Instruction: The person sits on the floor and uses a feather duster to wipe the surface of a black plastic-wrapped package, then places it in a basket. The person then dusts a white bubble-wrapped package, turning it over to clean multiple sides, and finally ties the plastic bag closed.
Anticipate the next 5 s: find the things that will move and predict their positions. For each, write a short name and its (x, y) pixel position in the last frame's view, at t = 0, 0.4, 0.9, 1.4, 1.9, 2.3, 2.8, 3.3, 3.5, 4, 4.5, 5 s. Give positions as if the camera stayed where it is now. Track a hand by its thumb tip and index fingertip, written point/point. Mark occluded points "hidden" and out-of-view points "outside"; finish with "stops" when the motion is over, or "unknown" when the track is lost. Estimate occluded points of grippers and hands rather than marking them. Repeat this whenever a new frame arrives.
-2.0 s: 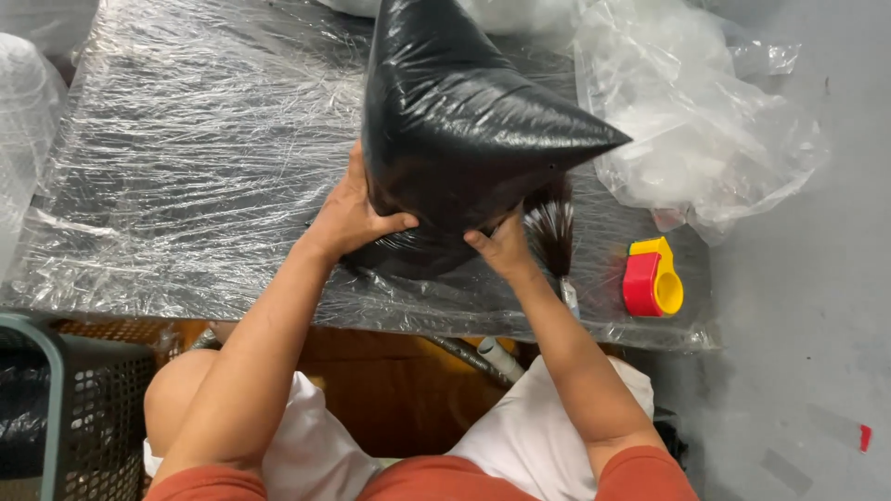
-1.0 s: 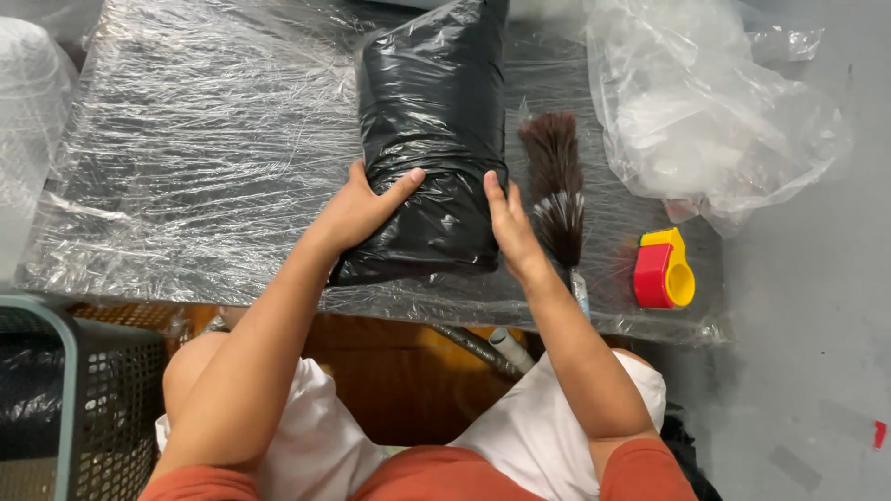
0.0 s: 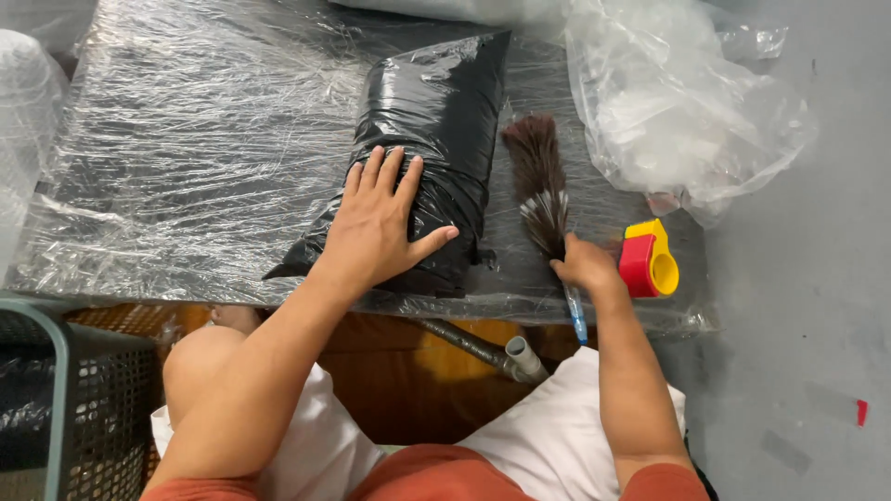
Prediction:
black plastic-wrapped package: (418, 167) (407, 168) (410, 178) (399, 169) (397, 161) (413, 154) (420, 179) (387, 157) (353, 170) (283, 174) (318, 164) (329, 170)
feather duster: (546, 212) (552, 148) (465, 175) (482, 171) (492, 153) (540, 93) (462, 146) (485, 150) (424, 175) (381, 193) (427, 175) (417, 149)
left hand: (454, 236)/(416, 162) (423, 222)/(382, 162) (413, 215)/(381, 164) (386, 188)/(361, 158) (385, 164)/(347, 139) (376, 142)/(370, 165) (415, 172)/(354, 132) (346, 158)/(309, 129) (303, 160)/(283, 126) (206, 114)/(248, 147) (283, 126)/(264, 162) (298, 129)/(273, 161)
right hand: (547, 263)/(570, 251) (544, 226)/(563, 203) (513, 241)/(514, 225) (487, 239)/(479, 251) (483, 217)/(473, 234) (514, 187)/(501, 213) (493, 218)/(493, 233) (501, 221)/(491, 234) (447, 267)/(443, 259) (422, 276)/(424, 286) (438, 256)/(437, 259) (450, 248)/(448, 249)

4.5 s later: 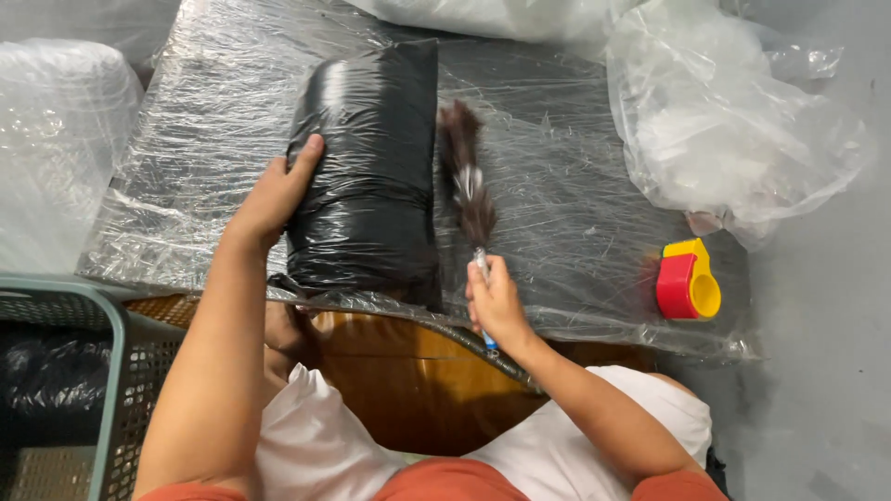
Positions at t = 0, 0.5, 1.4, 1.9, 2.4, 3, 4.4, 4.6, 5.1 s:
black plastic-wrapped package: (366, 171) (377, 177) (414, 199) (423, 192) (361, 171) (376, 153) (330, 180) (360, 182) (376, 198)
feather duster: (469, 185) (464, 160) (477, 151) (510, 162) (478, 185) (469, 201) (394, 198) (467, 160) (449, 165)
left hand: (340, 133)/(316, 168) (352, 137)/(324, 167) (387, 153)/(360, 171) (422, 207)/(364, 156) (290, 166)/(282, 174) (317, 167)/(328, 186) (299, 170)/(307, 179) (319, 185)/(326, 194) (366, 175)/(381, 169)
right hand: (474, 266)/(472, 269) (487, 259)/(484, 260) (535, 234)/(533, 223) (504, 255)/(507, 265) (482, 285)/(478, 292) (463, 276)/(451, 288) (456, 280)/(456, 277) (501, 244)/(498, 251) (500, 255)/(489, 266)

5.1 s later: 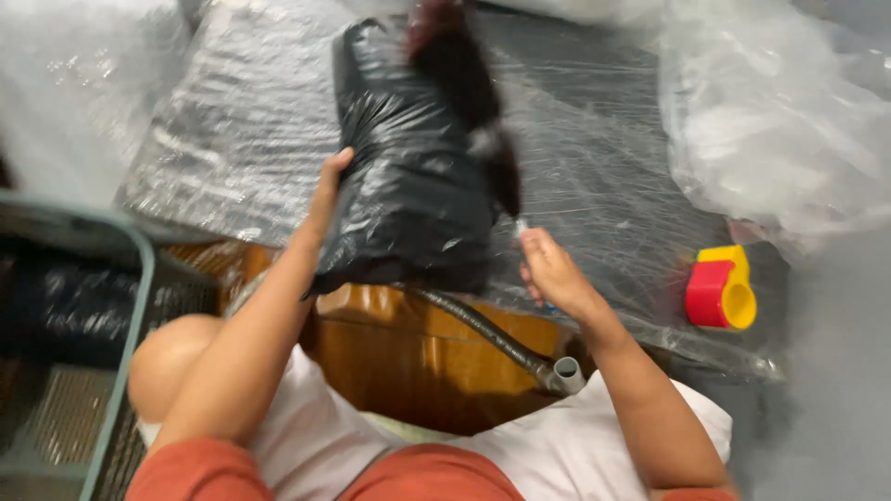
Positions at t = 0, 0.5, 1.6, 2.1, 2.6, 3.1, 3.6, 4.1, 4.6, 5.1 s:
black plastic-wrapped package: (411, 164) (348, 129) outside (59, 437) (61, 430) (64, 424) stops
feather duster: (487, 139) (483, 222) (472, 176) (500, 161) (553, 149) (653, 129) (569, 63) stops
white pillow in clear plastic bag: hidden hidden outside outside outside outside outside outside outside (426, 175)
left hand: (403, 137)/(418, 136) (232, 113)/(292, 103) outside (95, 435)/(19, 468) unknown
right hand: (528, 238)/(515, 249) (531, 235)/(551, 233) (539, 235)/(561, 232) (535, 234)/(555, 232) (554, 221)/(569, 220) (606, 188)/(636, 177) outside/(617, 12) outside (507, 59)/(512, 76) (618, 318)/(609, 300)

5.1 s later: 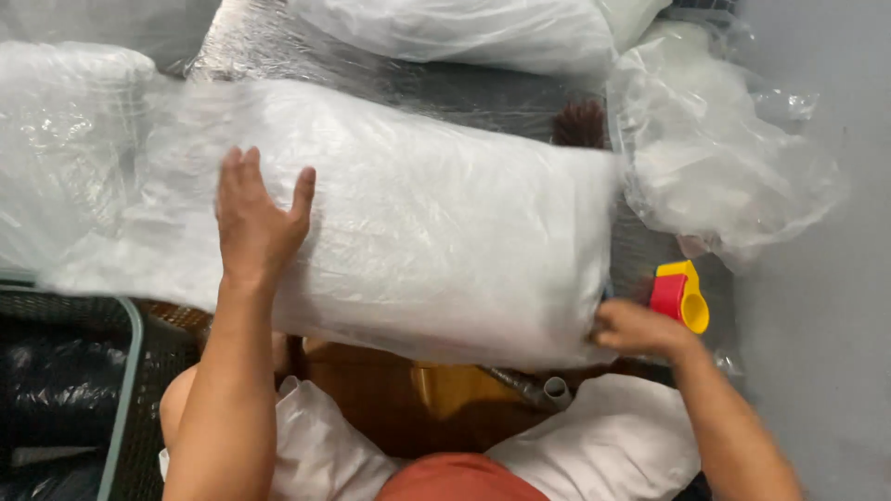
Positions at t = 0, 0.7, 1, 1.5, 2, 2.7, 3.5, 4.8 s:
feather duster: (581, 128) (621, 238) (647, 194) (475, 253) (634, 155) (547, 283) (529, 54) (573, 211)
white pillow in clear plastic bag: (411, 223) (433, 223) (432, 218) (422, 225) (423, 218) (433, 197) (421, 210) (432, 219)
left hand: (312, 173)/(259, 160) (448, 331)/(371, 246) (430, 372)/(345, 301) (422, 389)/(346, 331) (394, 384)/(353, 341) (368, 377)/(338, 340) (394, 382)/(344, 336) (403, 403)/(343, 339)
right hand: (594, 338)/(584, 322) (623, 271)/(623, 278) (667, 261)/(674, 253) (538, 357)/(543, 336) (641, 251)/(644, 226) (588, 309)/(581, 275) (552, 136)/(559, 114) (556, 328)/(556, 286)

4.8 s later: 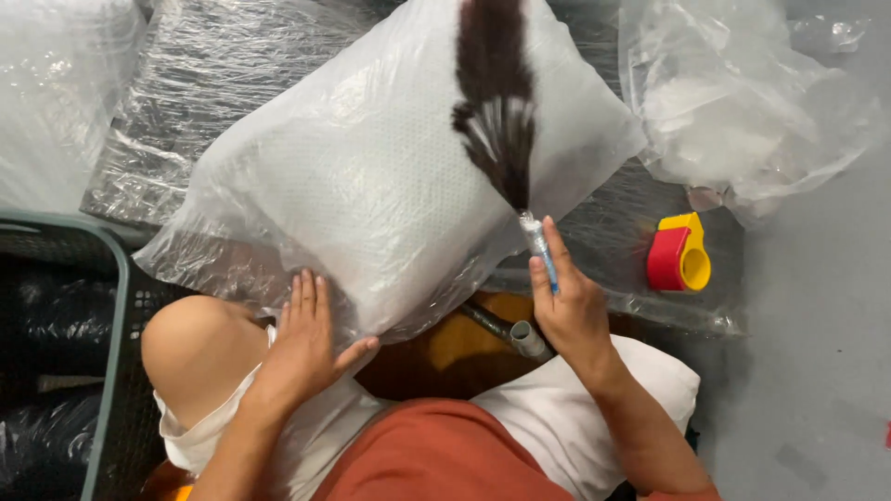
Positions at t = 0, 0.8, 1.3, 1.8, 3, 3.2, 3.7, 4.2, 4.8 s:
feather duster: (497, 122) (593, 170) (565, 149) (546, 131) (371, 244) (464, 154) (356, 275) (667, 79) outside
white pillow in clear plastic bag: (411, 160) (395, 166) (410, 160) (406, 174) (437, 153) (413, 165) (427, 154) (439, 160) (436, 155)
left hand: (377, 345)/(319, 282) (243, 200)/(190, 176) (237, 162)/(207, 176) (254, 151)/(237, 139) (396, 350)/(369, 319) (379, 343)/(363, 310) (324, 238)/(272, 195) (390, 306)/(326, 225) (395, 301)/(331, 231)
right hand: (529, 273)/(531, 229) (582, 289)/(579, 293) (576, 274)/(580, 265) (497, 258)/(498, 258) (479, 348)/(472, 309) (479, 322)/(481, 275) (481, 349)/(465, 307) (653, 179)/(668, 156) (678, 86)/(698, 55)

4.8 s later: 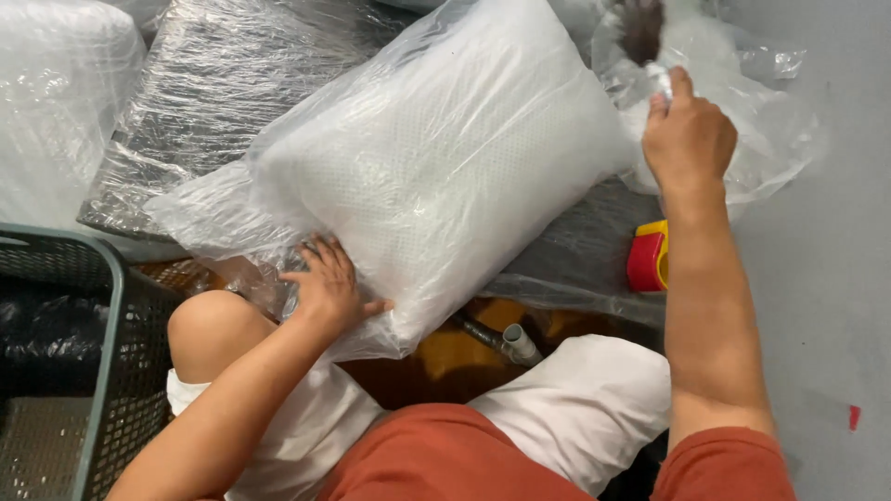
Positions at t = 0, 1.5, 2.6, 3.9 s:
feather duster: (640, 28) (371, 375) (481, 84) (559, 116)
left hand: (394, 306)/(331, 240) (219, 185)/(191, 168) (336, 242)/(282, 193) (282, 220)/(269, 209)
right hand: (649, 103)/(665, 77) (472, 402)/(464, 370) (548, 191)/(555, 163) (578, 234)/(588, 210)

